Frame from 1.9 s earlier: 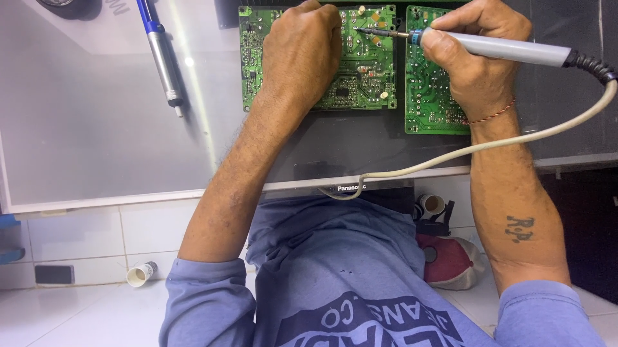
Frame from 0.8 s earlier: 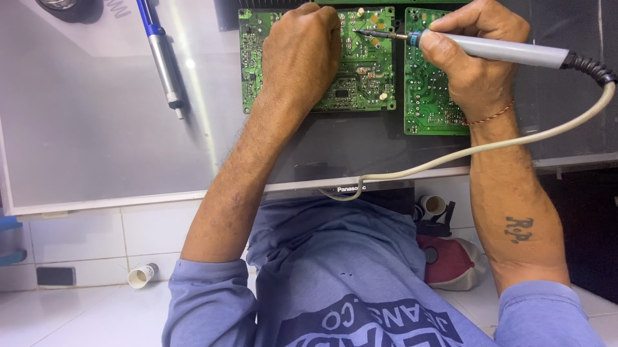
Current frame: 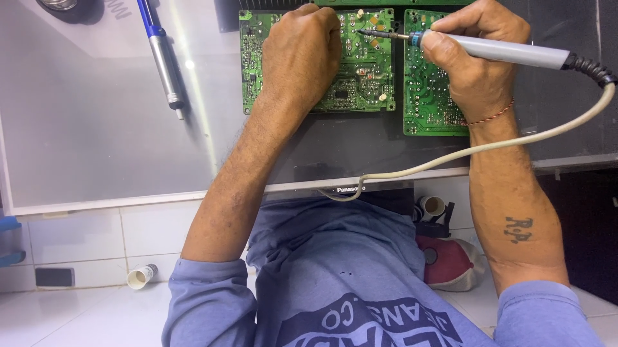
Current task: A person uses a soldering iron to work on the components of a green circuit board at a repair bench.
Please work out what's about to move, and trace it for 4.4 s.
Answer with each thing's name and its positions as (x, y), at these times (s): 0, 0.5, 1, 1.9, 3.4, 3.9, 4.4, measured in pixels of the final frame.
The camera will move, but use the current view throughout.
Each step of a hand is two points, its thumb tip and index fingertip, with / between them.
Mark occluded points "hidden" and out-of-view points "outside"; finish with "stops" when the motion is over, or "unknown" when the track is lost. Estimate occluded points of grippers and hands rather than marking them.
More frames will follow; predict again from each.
grey soldering iron: (488, 49) (506, 45) (500, 44) (503, 46) (494, 46) (489, 49) (483, 51)
light green circuit board: (318, 61) (318, 61) (318, 61) (309, 78) stops
thin piece of solder wire: hidden (273, 9) (253, 46) hidden hidden (324, 30) (335, 28)
left hand: (326, 28)/(331, 39) (263, 17)/(262, 16) (248, 49)/(248, 57) (308, 66)/(310, 64) (169, 40)/(147, 50) (315, 32)/(318, 24) (312, 26)/(322, 34)
right hand: (427, 33)/(434, 30) (461, 20)/(467, 17) (452, 22)/(460, 18) (450, 22)/(456, 18) (446, 23)/(454, 20) (438, 28)/(446, 24) (428, 36)/(436, 30)

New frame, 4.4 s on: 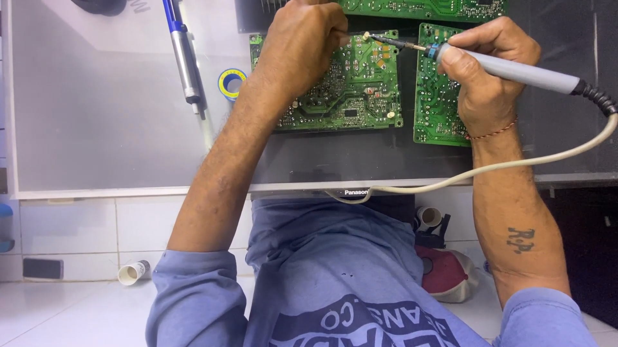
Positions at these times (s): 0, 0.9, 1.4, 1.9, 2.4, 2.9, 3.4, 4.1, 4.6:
grey soldering iron: (496, 66) (488, 69) (483, 70) (484, 69) (481, 70) (481, 70) (513, 46) (498, 28) (494, 29)
left hand: (332, 32)/(340, 40) (344, 36)/(335, 38) (337, 34)/(329, 37) (340, 35)/(332, 36) stops
right hand: (445, 49)/(452, 43) (434, 50)/(442, 46) (430, 51)/(439, 49) (429, 50)/(440, 47) (425, 51)/(435, 49) (427, 50)/(436, 48) (444, 40)/(449, 31) (444, 15)/(441, 26) (438, 17)/(442, 26)

